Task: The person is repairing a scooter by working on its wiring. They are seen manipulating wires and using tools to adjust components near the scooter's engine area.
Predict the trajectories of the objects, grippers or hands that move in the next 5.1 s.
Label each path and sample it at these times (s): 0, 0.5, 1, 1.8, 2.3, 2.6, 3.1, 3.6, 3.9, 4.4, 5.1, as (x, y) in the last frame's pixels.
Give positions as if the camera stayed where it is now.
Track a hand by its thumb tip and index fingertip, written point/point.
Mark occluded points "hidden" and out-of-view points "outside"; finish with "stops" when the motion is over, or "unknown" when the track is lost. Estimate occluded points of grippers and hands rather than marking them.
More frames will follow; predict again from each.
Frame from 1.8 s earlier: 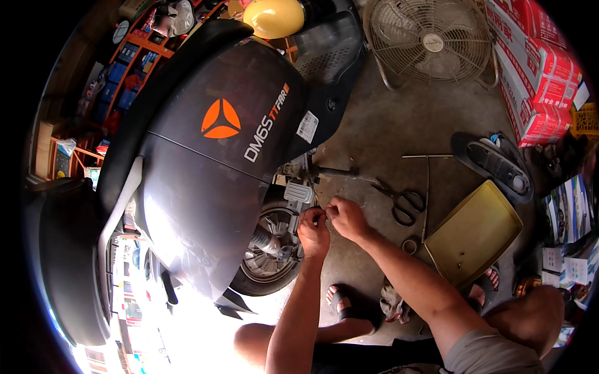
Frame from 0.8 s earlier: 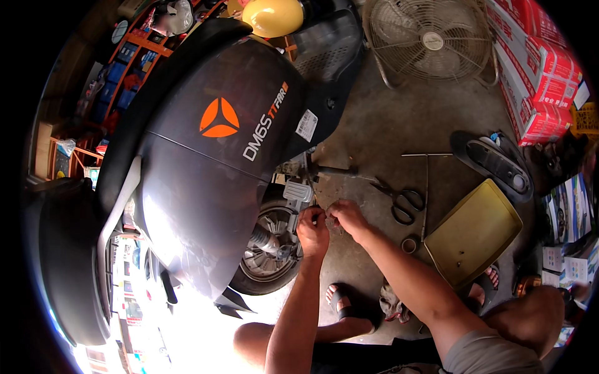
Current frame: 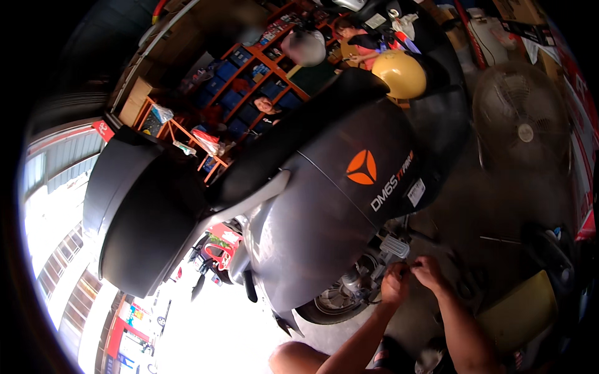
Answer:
black electrical tape roll: hidden hidden hidden hidden hidden hidden (447, 288) (431, 253) (429, 266) (433, 270) (424, 279)
left hand: (408, 270)/(406, 267) (410, 268)/(408, 267) (407, 268)/(404, 268) (404, 268)/(405, 267) (407, 269)/(406, 267) (414, 273)/(412, 267) (413, 271)/(409, 264) (412, 266)/(415, 261) (410, 268)/(414, 265) (424, 287)/(422, 280) (416, 279)/(423, 278)
right hand: (413, 267)/(414, 267) (416, 266)/(415, 268) (423, 267)/(423, 269) (441, 267)/(439, 270) (448, 313)/(452, 311) (459, 321)/(461, 318) (442, 290)/(441, 288) (427, 269)/(429, 265) (426, 283)/(429, 278) (437, 281)/(439, 272) (432, 278)/(429, 271)

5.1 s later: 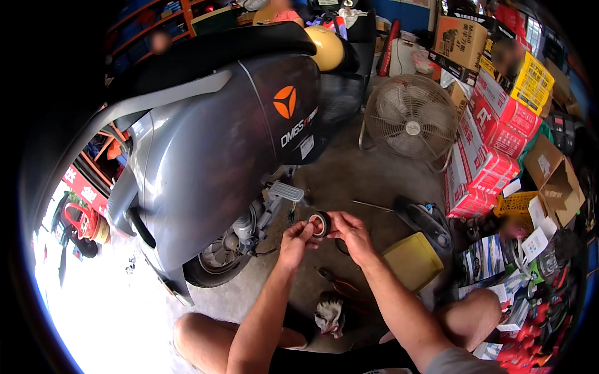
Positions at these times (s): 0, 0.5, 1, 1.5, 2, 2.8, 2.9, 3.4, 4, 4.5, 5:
black electrical tape roll: (318, 225) (319, 229) (328, 219) (322, 228) (328, 242) (327, 245) (326, 244) (326, 246) (306, 227) (303, 222) (297, 221)
left hand: (311, 225)/(317, 225) (308, 221)/(313, 215) (323, 230)/(322, 226) (320, 231)/(319, 226) (323, 240)/(322, 237) (321, 244)/(320, 240) (321, 243)/(319, 239) (319, 242)/(316, 239) (291, 228)/(288, 225) (284, 232)/(283, 228) (288, 233)/(288, 228)
right hand: (332, 222)/(326, 216) (329, 228)/(325, 229) (326, 228)/(329, 225) (324, 236)/(329, 233) (329, 248)/(331, 243) (328, 250)/(330, 246) (328, 248)/(330, 244) (327, 247)/(329, 241) (310, 227)/(307, 225) (303, 222)/(304, 221) (296, 221)/(298, 219)

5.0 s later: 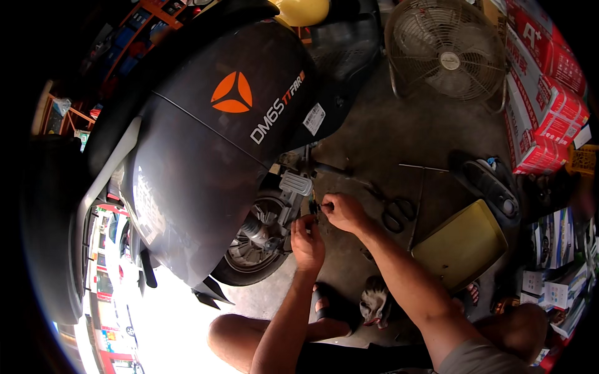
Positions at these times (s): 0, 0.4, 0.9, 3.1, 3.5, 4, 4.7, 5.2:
black electrical tape roll: (326, 208) (324, 206) (327, 208) (352, 215) (352, 215) (352, 215) (351, 223) (371, 224)
left hand: (314, 225)/(312, 219) (316, 222)/(315, 212) (320, 211)/(319, 209) (319, 209)/(317, 208) (321, 212)/(317, 207) (342, 216)/(342, 217) (339, 213)/(342, 218) (341, 219)/(336, 220)
right hand: (324, 208)/(326, 205) (323, 207)/(324, 205) (326, 209)/(327, 206) (347, 215)/(347, 213) (346, 214)/(345, 213) (348, 215)/(348, 213) (342, 216)/(340, 219) (379, 213)/(381, 204)

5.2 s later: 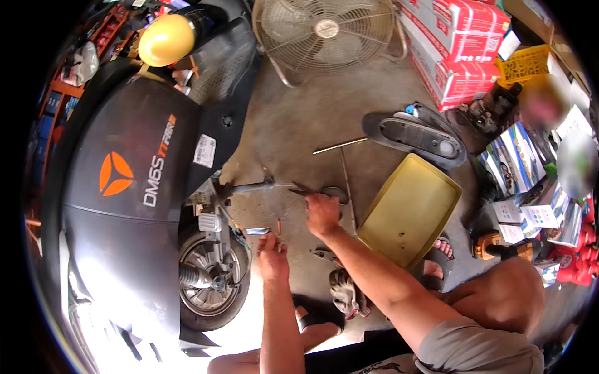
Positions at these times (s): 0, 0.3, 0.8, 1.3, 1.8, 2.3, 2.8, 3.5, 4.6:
black electrical tape roll: (301, 227) (313, 222) (332, 215) stops
left hand: (272, 233)/(269, 236) (276, 239)/(269, 234) (277, 242)/(277, 233) (252, 238)/(247, 234) (249, 232)/(247, 234) (247, 233)/(246, 235) (248, 237)/(246, 237) (246, 242)/(243, 241) (246, 235)/(245, 231)
right hand: (311, 210)/(310, 200) (320, 212)/(322, 210) (260, 232)/(263, 233) (262, 229)/(262, 227) (262, 224)/(259, 226) (263, 217)/(260, 212) (253, 233)/(254, 233) (247, 229)/(247, 232) (250, 227)/(250, 226)

